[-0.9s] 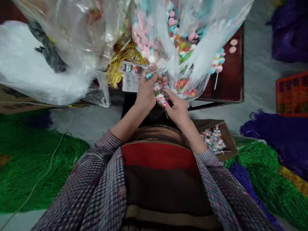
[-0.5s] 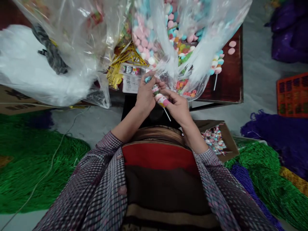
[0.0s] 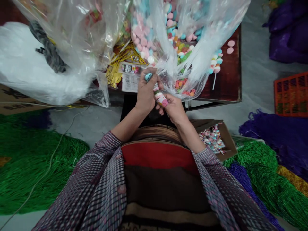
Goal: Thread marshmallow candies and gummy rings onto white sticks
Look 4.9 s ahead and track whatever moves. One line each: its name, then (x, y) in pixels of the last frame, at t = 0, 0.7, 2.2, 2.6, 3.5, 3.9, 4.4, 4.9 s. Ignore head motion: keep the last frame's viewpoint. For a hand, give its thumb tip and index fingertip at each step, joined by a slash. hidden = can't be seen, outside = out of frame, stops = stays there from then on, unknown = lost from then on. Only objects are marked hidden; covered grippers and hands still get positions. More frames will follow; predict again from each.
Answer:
marshmallow skewer in a clear printed wrapper: (156, 89) (160, 67) (186, 86) (178, 76) (93, 56) (94, 57) (121, 56) (134, 57)
gold twist tie: hidden hidden hidden hidden hidden (132, 53) (125, 70) (131, 72)
left hand: (156, 74)/(152, 72) (167, 85)/(167, 90) (188, 108)/(174, 116) (171, 91)/(168, 99) (104, 68)/(110, 77) (104, 68)/(110, 78) (126, 71)/(124, 77) unknown
right hand: (155, 97)/(155, 98) (165, 99)/(160, 100) (194, 87)/(174, 86) (164, 78)/(168, 72) (134, 57)/(135, 59) (134, 53)/(134, 57) (128, 70)/(130, 74) (139, 75)/(136, 77)

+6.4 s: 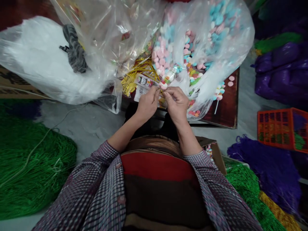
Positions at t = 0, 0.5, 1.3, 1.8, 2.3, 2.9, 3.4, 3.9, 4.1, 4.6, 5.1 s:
marshmallow skewer in a clear printed wrapper: (169, 77) (175, 75) (159, 108) (170, 81) (184, 111) (209, 158) hidden hidden hidden hidden hidden
clear printed candy wrapper: hidden hidden hidden hidden hidden hidden (149, 87) (154, 89) (157, 81) (180, 95) (183, 104)
gold twist tie: (162, 91) (165, 93) (168, 89) (168, 99) (188, 105) hidden hidden hidden hidden hidden hidden
left hand: (160, 91)/(160, 93) (165, 93)/(165, 97) (145, 68)/(170, 95) (165, 82)/(170, 95) (179, 114)/(183, 117) (175, 102)/(181, 105) (157, 89)/(156, 90) (157, 76)/(150, 79) (155, 73)/(149, 77) (181, 99)/(175, 90) (181, 101)/(167, 105)
right hand: (163, 91)/(161, 95) (168, 91)/(166, 96) (171, 92)/(166, 96) (174, 99)/(168, 103) (191, 105)/(188, 106) (219, 150)/(219, 151) (201, 106)/(195, 102) (185, 111)/(179, 107) (183, 108)/(178, 105) (178, 94)/(176, 102) (189, 101)/(185, 105)

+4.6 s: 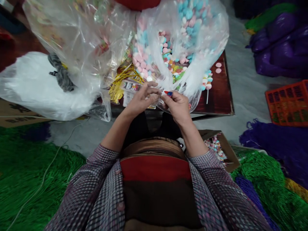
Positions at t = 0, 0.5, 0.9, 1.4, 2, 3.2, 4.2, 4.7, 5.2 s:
pastel marshmallow and gummy skewer: (209, 80) (209, 80) (209, 80) (209, 80) (209, 77) (221, 70) (216, 70) (215, 67) (215, 65)
clear printed candy wrapper: (160, 93) (165, 101) (167, 102) (167, 101) (161, 91) (142, 86) (143, 85) stops
left hand: (162, 96)/(158, 89) (162, 99)/(153, 105) (166, 101)/(157, 107) (167, 104)/(158, 111) (156, 92)/(153, 95) (139, 85)/(137, 90) stops
right hand: (159, 93)/(162, 100) (171, 97)/(171, 102) (179, 96)/(177, 109) (176, 95)/(176, 105) (208, 92)/(207, 90) (238, 77)/(233, 79) (238, 70)/(235, 72) unknown

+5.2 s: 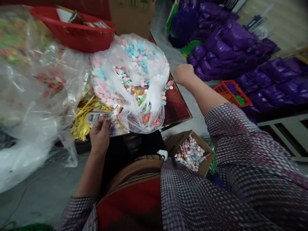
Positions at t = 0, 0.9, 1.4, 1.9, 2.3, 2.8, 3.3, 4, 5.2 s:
pastel marshmallow and gummy skewer: (168, 85) (153, 115) (153, 118) (127, 104) (125, 103) (122, 122) (150, 104) (145, 122) (134, 122)
clear printed candy wrapper: (112, 115) (123, 121) (125, 123) (131, 124) (133, 126) (132, 128) (122, 123) (120, 123) (124, 122)
left hand: (108, 120)/(108, 121) (117, 126)/(118, 125) (119, 127)/(120, 127) (125, 127)/(127, 126) (128, 128)/(129, 126) (127, 126)/(128, 125) (113, 124)/(114, 124) (113, 126)/(114, 124) (105, 123)/(118, 115)
right hand: (172, 76)/(174, 77) (168, 118)/(168, 117) (169, 119)/(169, 118) (150, 114)/(148, 116) (145, 116)/(143, 116) (139, 128)/(137, 127) (154, 120)/(152, 119) (164, 122)/(162, 123) (155, 126)/(156, 132)

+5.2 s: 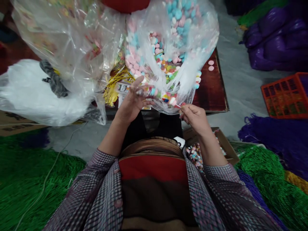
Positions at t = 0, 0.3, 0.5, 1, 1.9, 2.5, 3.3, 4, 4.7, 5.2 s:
pastel marshmallow and gummy skewer: (160, 95) (154, 95) (151, 97) (144, 91) (147, 79) (144, 78) (142, 82) (165, 91) (93, 79) (96, 82)
clear printed candy wrapper: (150, 92) (146, 90) (145, 92) (140, 88) (147, 79) (144, 78) (142, 82) (165, 90) (93, 78) (96, 81)
left hand: (133, 86)/(145, 84) (142, 80)/(143, 79) (145, 78)/(147, 73) (150, 80)/(150, 74) (158, 100)/(154, 107) (151, 91)/(154, 91) (159, 94)/(157, 102) (162, 107)/(159, 115) (101, 87)/(109, 99) (104, 88)/(111, 99)
right hand: (181, 105)/(179, 113) (175, 108)/(172, 112) (170, 111)/(168, 112) (160, 113)/(158, 117) (162, 107)/(158, 112) (160, 107)/(156, 112) (159, 114)/(161, 121) (156, 98)/(154, 89) (134, 85)/(135, 87) (139, 82)/(137, 85)

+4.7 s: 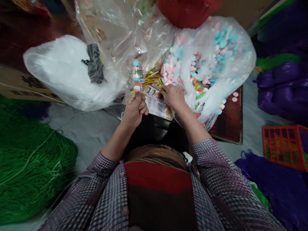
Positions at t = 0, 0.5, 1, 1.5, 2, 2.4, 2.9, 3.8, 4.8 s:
pastel marshmallow and gummy skewer: (137, 76) (136, 79) (155, 79) (160, 80) (152, 78) (159, 79) (165, 81) (178, 90) (171, 120)
clear printed candy wrapper: (137, 74) (136, 78) (155, 79) (160, 79) (152, 78) (159, 78) (165, 80) (178, 89) (171, 120)
gold twist tie: hidden (163, 87) (160, 90) (161, 93) (162, 88) (157, 97) (161, 99) (170, 104) hidden
left hand: (141, 85)/(142, 98) (140, 87)/(142, 98) (153, 91)/(153, 100) (158, 95)/(157, 98) (150, 87)/(153, 98) (156, 91)/(154, 100) (158, 90)/(157, 103) (167, 101)/(169, 112) (174, 100)/(182, 124)
right hand: (163, 91)/(161, 92) (166, 90)/(163, 91) (164, 91)/(166, 92) (163, 95)/(162, 97) (166, 88)/(165, 90) (159, 99)/(157, 99) (163, 101)/(161, 103) (170, 102)/(171, 107) (181, 108)/(176, 112)

